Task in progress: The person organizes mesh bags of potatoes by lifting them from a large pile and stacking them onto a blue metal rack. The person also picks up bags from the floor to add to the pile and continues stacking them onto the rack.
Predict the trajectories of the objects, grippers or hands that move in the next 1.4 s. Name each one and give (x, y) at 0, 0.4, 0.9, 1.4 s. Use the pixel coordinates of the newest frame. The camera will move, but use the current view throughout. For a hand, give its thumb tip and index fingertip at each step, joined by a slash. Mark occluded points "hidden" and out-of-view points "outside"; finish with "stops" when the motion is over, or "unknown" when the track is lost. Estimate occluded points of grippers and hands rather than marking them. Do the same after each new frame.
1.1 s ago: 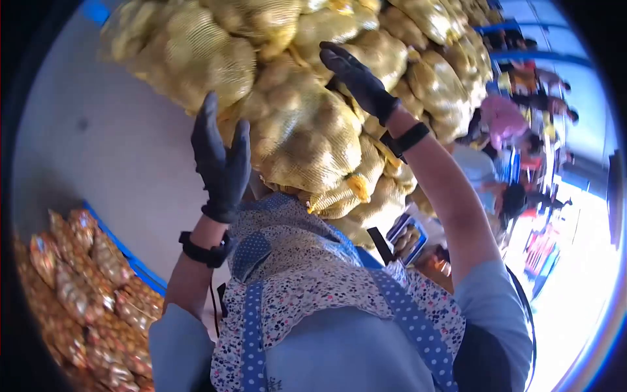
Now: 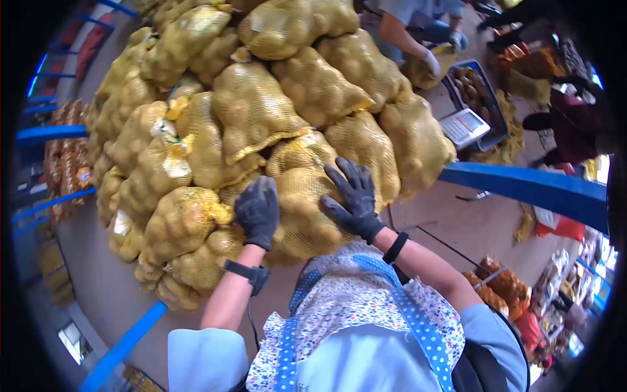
yellow mesh bag of potatoes: (306, 213) (298, 213) (307, 191) (293, 211)
left hand: (271, 181)/(262, 177) (266, 181)/(257, 176) (289, 190)/(262, 176) (288, 194)/(261, 180)
right hand: (330, 195)/(336, 166) (313, 197)/(307, 167) (292, 84)/(289, 67) (308, 202)/(283, 179)

